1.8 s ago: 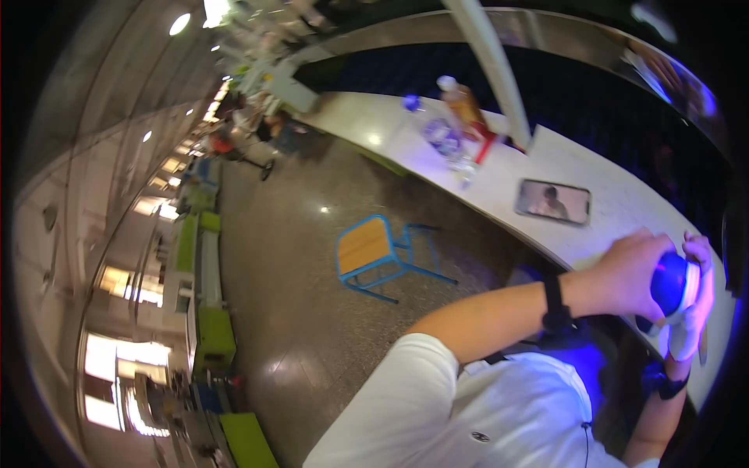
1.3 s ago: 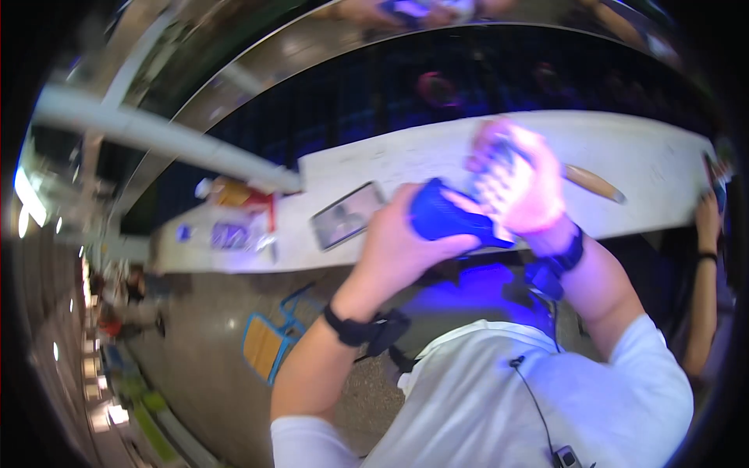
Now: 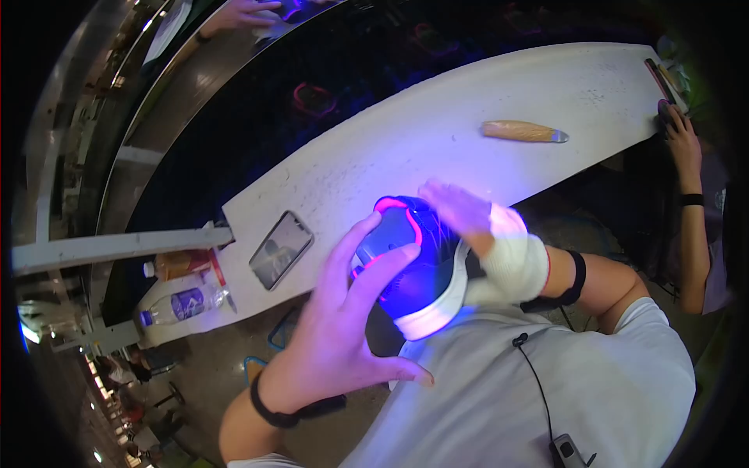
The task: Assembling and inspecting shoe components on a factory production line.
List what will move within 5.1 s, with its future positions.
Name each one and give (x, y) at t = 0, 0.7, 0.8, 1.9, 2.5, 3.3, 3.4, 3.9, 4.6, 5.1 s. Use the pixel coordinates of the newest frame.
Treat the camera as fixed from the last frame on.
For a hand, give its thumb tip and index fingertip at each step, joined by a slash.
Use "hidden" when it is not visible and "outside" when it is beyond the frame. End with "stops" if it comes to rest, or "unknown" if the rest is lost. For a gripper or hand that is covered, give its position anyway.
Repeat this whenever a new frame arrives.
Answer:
navy shoe upper with pink trim: (312, 99) (312, 99) (312, 99) (347, 151) (359, 199) (383, 248) (382, 255) (389, 268) (360, 285) (345, 296)
white shoe sole: hidden (84, 77) (84, 77) (114, 10) (498, 169) (418, 289) (418, 304) (427, 315) (381, 331) (359, 333)
left hand: (424, 332)/(407, 250) (334, 307)/(262, 246) (342, 290)/(277, 237) (323, 128)/(342, 125) (418, 156)/(396, 152) (420, 306)/(390, 295) (426, 320)/(389, 304) (422, 344)/(368, 309) (414, 353)/(359, 302) (366, 349)/(334, 328)

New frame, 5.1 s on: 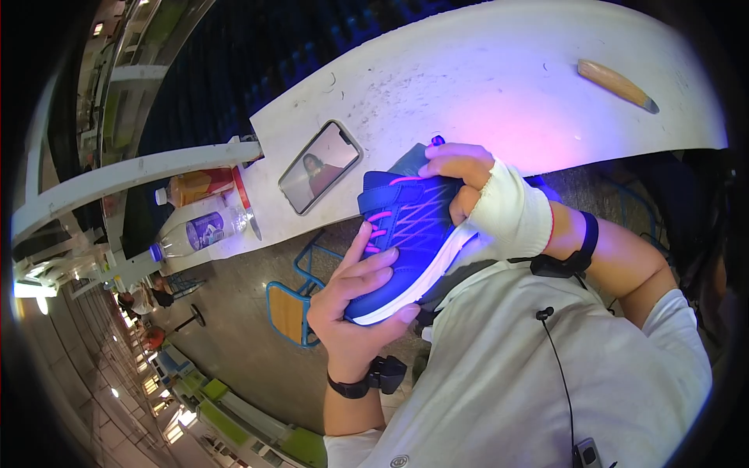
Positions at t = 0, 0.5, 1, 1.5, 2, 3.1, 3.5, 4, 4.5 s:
navy shoe upper with pink trim: (406, 234) (395, 229) (446, 190) (505, 186) (506, 188) (425, 179) (461, 157) (403, 168) (472, 91)
white shoe sole: (419, 284) (424, 257) (477, 255) (538, 258) (540, 269) (514, 165) (507, 118) (417, 119) (479, 30)
left hand: (421, 303)/(386, 272) (420, 272)/(356, 213) (449, 287)/(414, 210) (540, 249)/(507, 235) (550, 267)/(507, 247) (482, 219)/(446, 111) (505, 210)/(435, 118) (458, 194)/(386, 154) (529, 141)/(427, 91)
right hand: (448, 252)/(461, 211) (435, 238)/(437, 226) (485, 234)/(501, 188) (532, 305)/(535, 218) (539, 321)/(549, 248) (565, 97)/(530, 98) (480, 157)/(451, 94) (388, 65)/(382, 87) (472, 23)/(458, 42)

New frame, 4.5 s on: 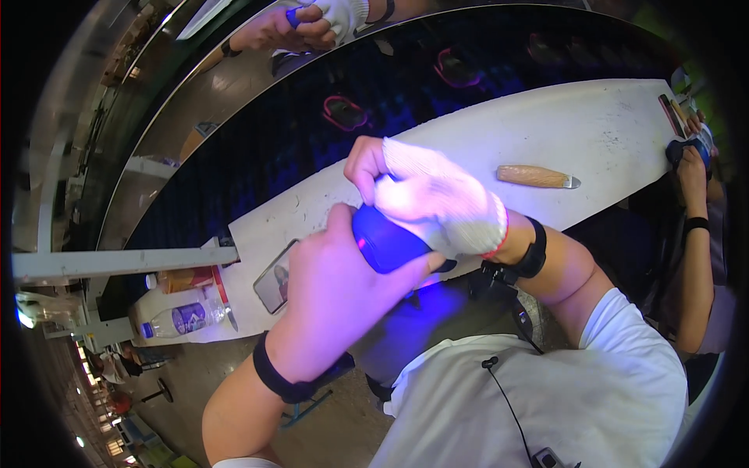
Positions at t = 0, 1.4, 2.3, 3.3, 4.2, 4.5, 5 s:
navy shoe upper with pink trim: (344, 112) (344, 112) (307, 124) (343, 252) (366, 329) (374, 338) (389, 343)
white shoe sole: hidden (93, 41) (106, 114) (515, 211) (429, 325) (432, 340) (439, 360)
left hand: (435, 263)/(360, 232) (360, 343)/(291, 291) (333, 119)/(306, 141) (423, 200)/(396, 195) (405, 330)/(398, 326) (431, 368)/(391, 351) (427, 385)/(380, 370)

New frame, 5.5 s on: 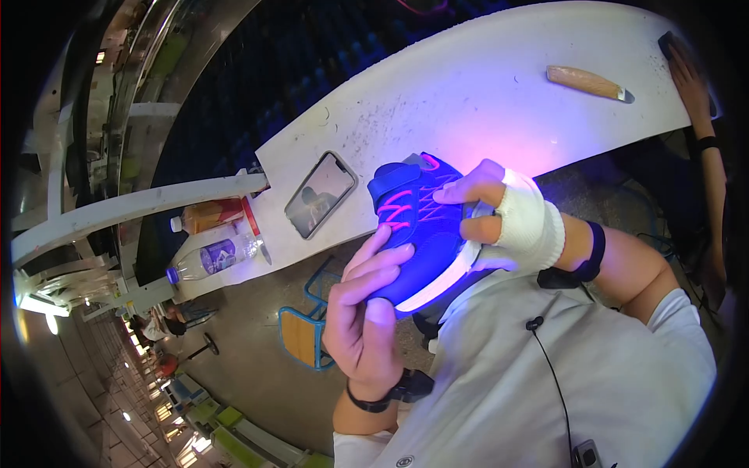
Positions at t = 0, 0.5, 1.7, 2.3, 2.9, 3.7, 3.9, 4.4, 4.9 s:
navy shoe upper with pink trim: (415, 228) (408, 237) (402, 241) (479, 185) (492, 182) (460, 182) (461, 190) (449, 192) (384, 160)
white shoe sole: (442, 281) (426, 291) (420, 290) (521, 240) (534, 252) (509, 158) (481, 158) (475, 145) (427, 116)
left hand: (400, 314)/(390, 270) (438, 300)/(397, 277) (410, 314)/(368, 236) (524, 234)/(484, 219) (524, 244)/(493, 225) (489, 220)/(442, 128) (484, 218)/(433, 149) (476, 209)/(430, 150) (444, 194)/(383, 145)
right hand: (464, 262)/(465, 231) (455, 267)/(467, 229) (445, 239)/(454, 226) (513, 296)/(507, 205) (529, 285)/(534, 221) (550, 227)/(465, 68) (469, 232)/(419, 136) (484, 144)/(434, 122) (380, 152)/(361, 109)

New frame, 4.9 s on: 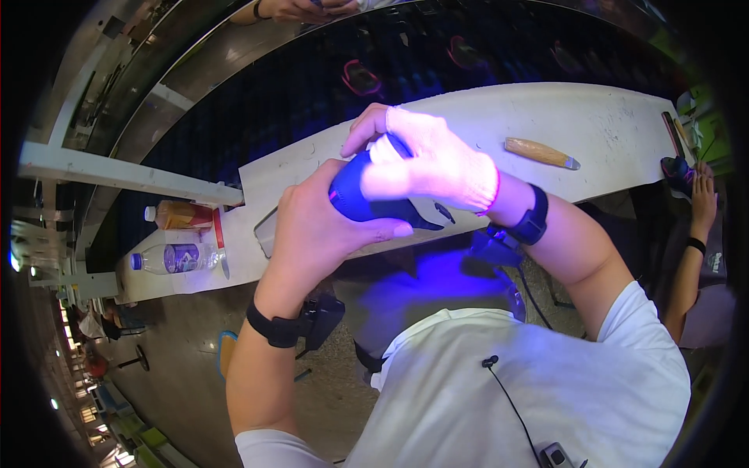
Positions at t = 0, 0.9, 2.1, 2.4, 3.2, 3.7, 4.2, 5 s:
navy shoe upper with pink trim: (363, 193) (472, 179) hidden hidden hidden hidden hidden hidden
white shoe sole: (404, 164) (482, 148) hidden hidden hidden hidden hidden hidden
navy shoe upper with pink trim: (362, 78) (362, 78) (362, 78) (362, 78) (326, 91) (373, 150) (410, 157) (395, 216)
white shoe sole: hidden hidden hidden outside hidden hidden (512, 94) (451, 252)
left hand: (406, 227)/(362, 182) (489, 225)/(437, 174) (482, 326)/(436, 214) (406, 281)/(371, 241) (341, 86)/(326, 86) (364, 140)/(377, 140) (418, 169)/(399, 159) (421, 250)/(402, 246)
right hand: (363, 184)/(354, 149) (485, 137)/(454, 137) unknown

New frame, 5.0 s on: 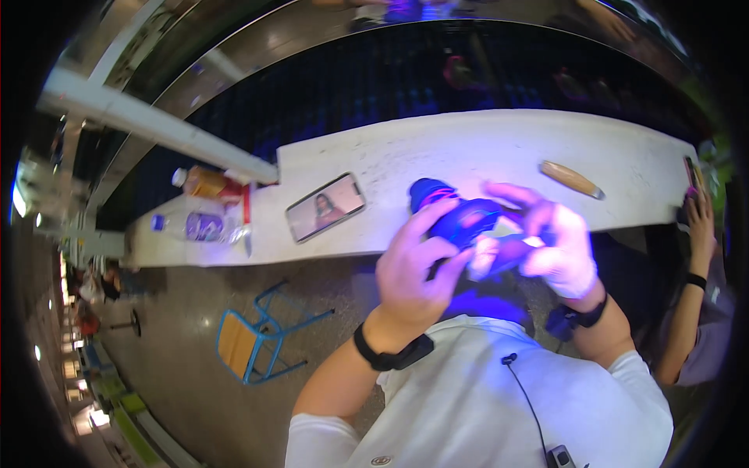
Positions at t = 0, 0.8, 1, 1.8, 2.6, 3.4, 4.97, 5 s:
navy shoe upper with pink trim: (454, 213) (491, 232) (508, 225) (505, 203) (417, 214) (450, 230) (551, 176) (558, 172)
white shoe sole: (497, 254) (484, 292) (483, 296) (438, 293) (412, 292) (492, 269) (537, 239) (538, 236)
left hand: (464, 251)/(450, 243) (478, 313)/(437, 298) (472, 319)/(427, 300) (454, 325)/(424, 264) (405, 308)/(360, 262) (476, 279)/(463, 239) (503, 253)/(508, 232) (501, 252)/(508, 230)
right hand: (520, 275)/(532, 240) (479, 309)/(506, 278) (478, 318)/(507, 281) (441, 298)/(453, 265) (420, 281)/(426, 266) (504, 314)/(514, 234) (540, 256)/(546, 223) (538, 257)/(546, 222)

